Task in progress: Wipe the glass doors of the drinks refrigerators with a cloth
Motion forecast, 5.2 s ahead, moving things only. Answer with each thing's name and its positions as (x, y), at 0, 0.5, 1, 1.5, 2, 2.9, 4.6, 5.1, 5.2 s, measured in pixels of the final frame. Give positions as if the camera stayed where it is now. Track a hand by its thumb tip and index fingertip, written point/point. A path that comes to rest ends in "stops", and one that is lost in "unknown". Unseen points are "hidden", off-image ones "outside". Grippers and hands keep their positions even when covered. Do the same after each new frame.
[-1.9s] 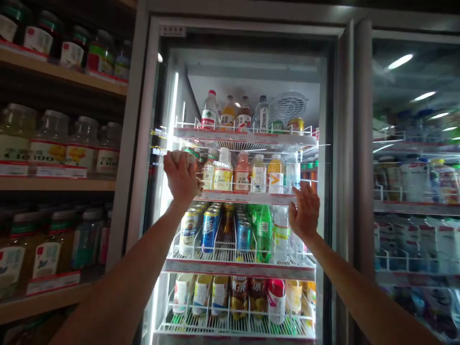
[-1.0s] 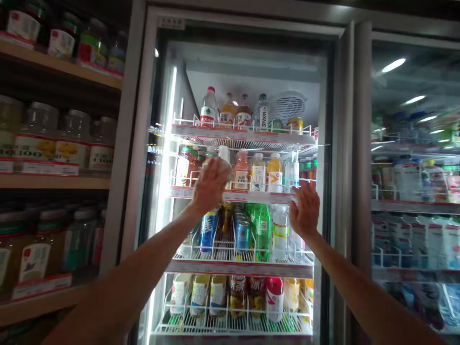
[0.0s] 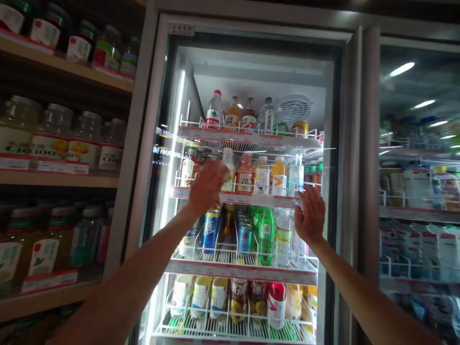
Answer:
crumpled pale cleaning cloth: (220, 174) (179, 171) (233, 217) (209, 212) (252, 206) (321, 195) hidden (296, 269) (329, 245)
left hand: (225, 185)/(232, 170) (199, 188)/(194, 170) (225, 217)/(231, 200) (196, 251)/(197, 215) (198, 250)/(194, 219) (196, 246)/(192, 220) (198, 258)/(189, 234) (198, 271)/(190, 248) (199, 276)/(191, 253)
right hand: (297, 206)/(297, 191) (297, 206)/(298, 191) (277, 214)/(276, 197) (205, 223)/(212, 207) unknown

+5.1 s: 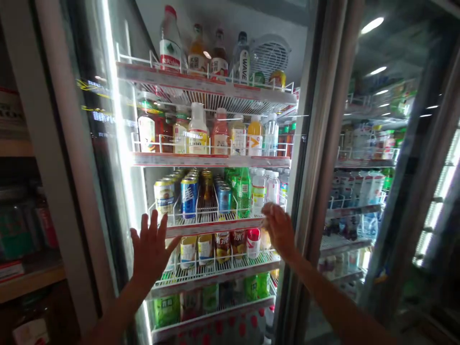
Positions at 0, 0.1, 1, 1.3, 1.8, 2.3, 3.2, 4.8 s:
crumpled pale cleaning cloth: (268, 215) (294, 192) (307, 195) (338, 187) (271, 162) (233, 239) (185, 180) (269, 174)
left hand: (179, 233)/(165, 214) (180, 237)/(167, 219) (265, 234)/(268, 217) (305, 212)/(300, 197) (300, 234)/(296, 223) (199, 243)/(193, 227) (154, 258)/(149, 238) (260, 236)/(249, 214)
right hand: (269, 220)/(266, 207) (281, 212)/(286, 198) (310, 204)/(315, 189) (337, 195)/(348, 181) (276, 173)/(267, 161) (240, 231)/(226, 226) (191, 203)/(174, 192) (271, 194)/(264, 186)

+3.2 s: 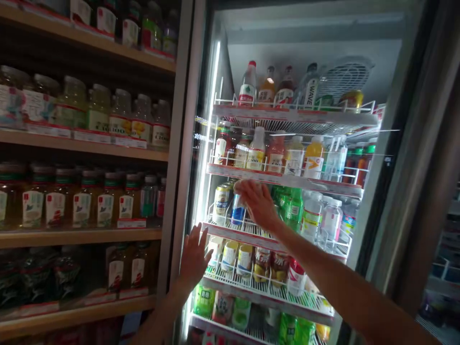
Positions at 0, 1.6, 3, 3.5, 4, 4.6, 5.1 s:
crumpled pale cleaning cloth: (243, 190) (329, 200) (355, 205) (315, 261) (274, 244) (262, 213) (244, 214)
left hand: (210, 247)/(209, 229) (309, 267)/(299, 237) (268, 232)/(267, 211) (269, 242)/(264, 220) (238, 253)/(243, 235) (280, 235)/(273, 217) (252, 228)/(257, 219)
right hand: (245, 210)/(234, 198) (330, 223)/(322, 212) (352, 231)/(355, 215) (325, 264)/(310, 252) (281, 253)/(269, 241) (277, 235)/(278, 212) (304, 214)/(305, 197)

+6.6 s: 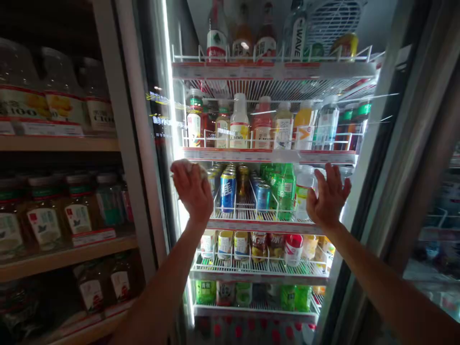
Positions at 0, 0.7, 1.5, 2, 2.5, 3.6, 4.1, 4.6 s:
crumpled pale cleaning cloth: (186, 171) (195, 175) (207, 158) (194, 137) (261, 156) (208, 114) (270, 122) (276, 137)
left hand: (222, 189)/(221, 171) (221, 191)/(222, 175) (235, 176)/(235, 158) (229, 159)/(227, 138) (248, 163)/(257, 146) (236, 136)/(240, 116) (269, 144)/(279, 128) (261, 146)/(273, 132)
right hand: (308, 190)/(315, 170) (310, 196)/(312, 176) (314, 197)/(318, 177) (330, 162)/(340, 141) (330, 165)/(339, 143) stops

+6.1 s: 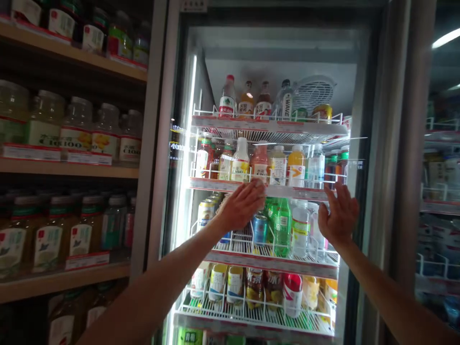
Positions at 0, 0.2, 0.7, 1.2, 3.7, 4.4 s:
crumpled pale cleaning cloth: (256, 190) (187, 163) (204, 181) (250, 215) (356, 161) (279, 223)
left hand: (244, 198)/(255, 185) (213, 185)/(217, 170) (219, 203)/(224, 189) (239, 225)/(251, 216) (225, 204)/(221, 186) (221, 217)/(220, 200)
right hand: (319, 204)/(323, 187) (319, 204)/(323, 186) (320, 205)/(324, 189) (320, 205)/(323, 188) (337, 169)/(347, 152) (290, 237)/(286, 218)

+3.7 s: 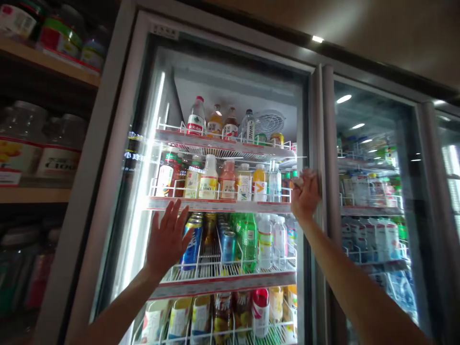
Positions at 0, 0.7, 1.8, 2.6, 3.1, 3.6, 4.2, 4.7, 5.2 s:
crumpled pale cleaning cloth: (302, 181) (247, 240) (230, 285) (222, 304) (182, 342) (206, 263) (242, 328) (281, 260) (299, 233)
left hand: (192, 227)/(188, 207) (187, 242)/(186, 224) (168, 307)/(164, 280) (162, 316)/(161, 291) outside/(148, 315) outside/(137, 333) (179, 335)/(183, 300) (208, 307)/(212, 278) (209, 292)/(210, 266)
right hand: (290, 187)/(296, 174) (257, 253)/(253, 235) (242, 303)/(239, 283) (234, 321)/(228, 302) (193, 339)/(179, 326) (205, 308)/(194, 293) (251, 324)/(238, 313) (280, 286)/(276, 268) (295, 264)/(298, 246)

